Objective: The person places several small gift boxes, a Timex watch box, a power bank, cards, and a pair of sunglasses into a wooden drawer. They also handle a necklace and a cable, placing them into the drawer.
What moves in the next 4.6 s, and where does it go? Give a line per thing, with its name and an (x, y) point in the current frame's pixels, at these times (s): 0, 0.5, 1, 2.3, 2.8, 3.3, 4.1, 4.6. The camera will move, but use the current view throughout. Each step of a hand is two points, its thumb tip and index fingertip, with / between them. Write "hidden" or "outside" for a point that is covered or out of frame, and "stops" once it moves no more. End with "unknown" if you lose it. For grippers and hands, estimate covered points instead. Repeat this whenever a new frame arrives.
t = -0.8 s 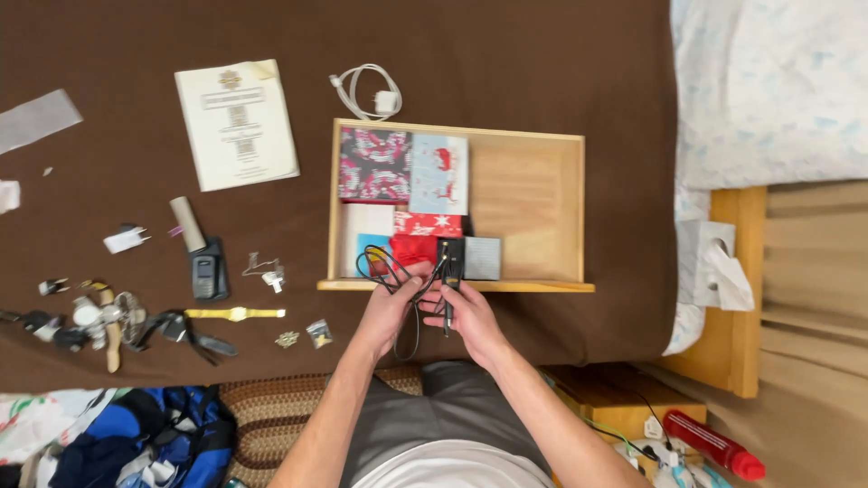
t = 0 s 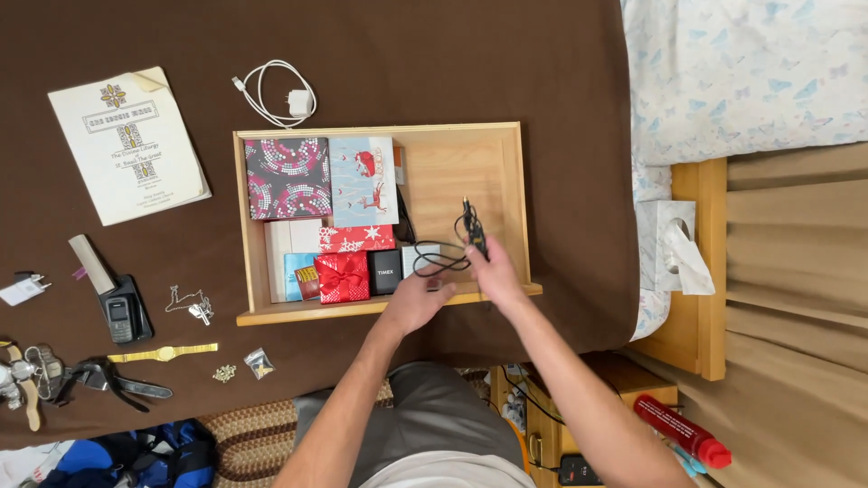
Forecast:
loosely coiled black cable: (456, 247) (467, 215) (461, 252) (454, 255) (454, 270) stops
left hand: (461, 287)/(452, 271) (426, 310)/(426, 304) (426, 310)/(430, 299) (399, 322)/(403, 302) (216, 349)/(222, 336) (3, 432)/(23, 417) outside outside
right hand: (465, 248)/(463, 241) (477, 212)/(477, 202) (467, 245)/(463, 237) (460, 256)/(455, 250) (254, 381)/(243, 382) (135, 409)/(141, 410) (50, 421)/(57, 427) outside

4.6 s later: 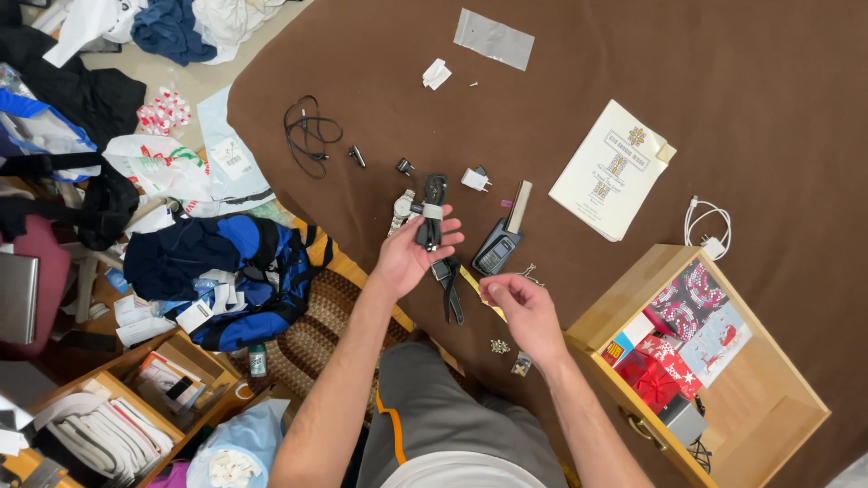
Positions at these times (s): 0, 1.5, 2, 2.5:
bundled black cable with grey strap: (433, 211) (535, 297) (545, 308) (535, 317)
left hand: (423, 219)/(446, 208) (399, 214)/(400, 204) (300, 140)/(264, 121) (316, 169)/(316, 165)
right hand: (493, 286)/(480, 280) (530, 300)/(525, 290) (539, 309)/(536, 308) (529, 318)/(525, 318)

